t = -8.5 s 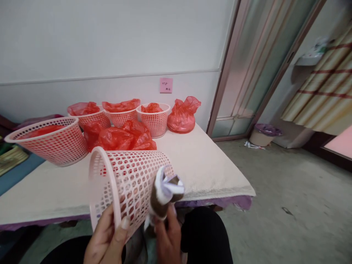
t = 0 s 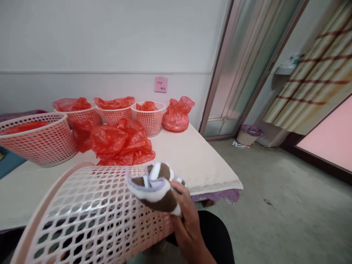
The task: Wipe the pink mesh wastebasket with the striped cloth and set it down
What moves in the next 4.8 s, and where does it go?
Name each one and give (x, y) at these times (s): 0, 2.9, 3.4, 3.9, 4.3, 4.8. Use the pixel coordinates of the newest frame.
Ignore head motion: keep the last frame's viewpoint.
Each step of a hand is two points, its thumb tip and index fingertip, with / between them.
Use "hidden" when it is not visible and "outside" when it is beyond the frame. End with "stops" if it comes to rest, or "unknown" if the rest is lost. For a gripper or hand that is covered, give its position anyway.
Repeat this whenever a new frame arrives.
empty pink mesh wastebasket: hidden hidden hidden (117, 164) (165, 141) (200, 147)
brown and white striped cloth: (157, 189) (152, 168) (155, 172) (163, 183) stops
right hand: (171, 210)/(165, 193) (173, 172)/(173, 172) (172, 173)/(172, 178) (171, 177)/(172, 178) (172, 181)/(172, 180) (172, 181)/(171, 179)

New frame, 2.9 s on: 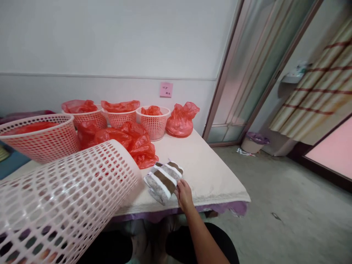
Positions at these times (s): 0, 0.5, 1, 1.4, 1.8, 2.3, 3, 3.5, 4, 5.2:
empty pink mesh wastebasket: hidden hidden (120, 169) (171, 147) (206, 155) (214, 155) (213, 156) (207, 147) (195, 135) (189, 126)
brown and white striped cloth: (163, 181) (164, 185) (173, 198) (173, 198) (173, 198) (173, 198) (165, 180) stops
right hand: (177, 179)/(177, 180) (175, 180)/(175, 185) (174, 184)/(176, 186) (175, 189)/(176, 188) (176, 189)/(175, 187) unknown

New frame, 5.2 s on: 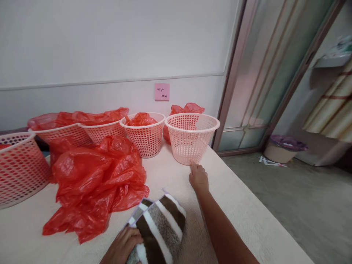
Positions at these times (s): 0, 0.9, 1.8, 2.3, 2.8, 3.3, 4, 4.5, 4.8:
brown and white striped cloth: (157, 231) (157, 231) (156, 237) (139, 250) (139, 236) (130, 224) (130, 211) (132, 213) (129, 217)
left hand: (137, 258)/(143, 242) (137, 260)/(143, 243) (135, 257)/(139, 244) (118, 232)/(120, 224) (114, 212)/(125, 215) (113, 215)/(119, 207) (102, 215)/(108, 204) (101, 226)/(105, 211) (103, 223)/(109, 207)
right hand: (194, 173)/(192, 161) (191, 169)/(190, 160) (166, 199)/(165, 195) (142, 227)/(146, 206) (140, 199)/(142, 191) (139, 195)/(142, 187) (143, 196)/(149, 185) (145, 197)/(148, 187) (140, 197)/(145, 188)

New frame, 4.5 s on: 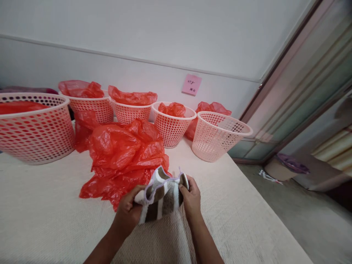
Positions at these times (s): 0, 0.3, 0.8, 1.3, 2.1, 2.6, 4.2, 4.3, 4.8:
brown and white striped cloth: (162, 196) (160, 199) (159, 205) (159, 209) (159, 207) (160, 209) (166, 202) (169, 201) (172, 205)
left hand: (146, 202)/(149, 190) (146, 200)/(150, 187) (150, 204)/(154, 193) (148, 211)/(155, 197) (152, 211)/(160, 200) (147, 190)/(150, 181) (137, 183)/(142, 181) (148, 187)/(151, 184) (159, 199)/(163, 195)
right hand: (181, 185)/(182, 176) (180, 184)/(182, 176) (178, 194)/(174, 191) (173, 192)/(172, 188) (169, 188)/(171, 182) (172, 189)/(171, 187) (184, 189)/(182, 183) (187, 187)/(184, 182) (192, 184)/(191, 181)

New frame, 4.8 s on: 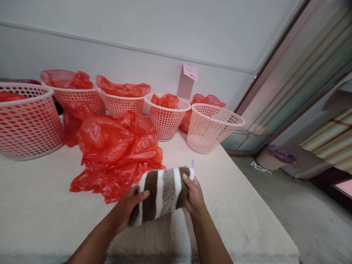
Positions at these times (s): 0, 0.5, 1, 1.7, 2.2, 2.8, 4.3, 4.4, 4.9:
brown and white striped cloth: (162, 194) (153, 188) (159, 191) (160, 189) (163, 196) (162, 204) (163, 214) stops
left hand: (149, 189)/(155, 185) (136, 178)/(139, 176) (138, 178)/(144, 179) (139, 179)/(137, 176) (148, 190)/(149, 178) (147, 188)/(150, 179) (140, 235)/(148, 236) (141, 237)/(151, 233) (151, 208)/(157, 198)
right hand: (183, 174)/(182, 171) (170, 185)/(166, 172) (180, 178)/(179, 174) (184, 180)/(181, 173) (183, 177)/(181, 172) (176, 180)/(175, 171) (179, 229)/(168, 214) (178, 232)/(168, 213) (179, 211)/(177, 212)

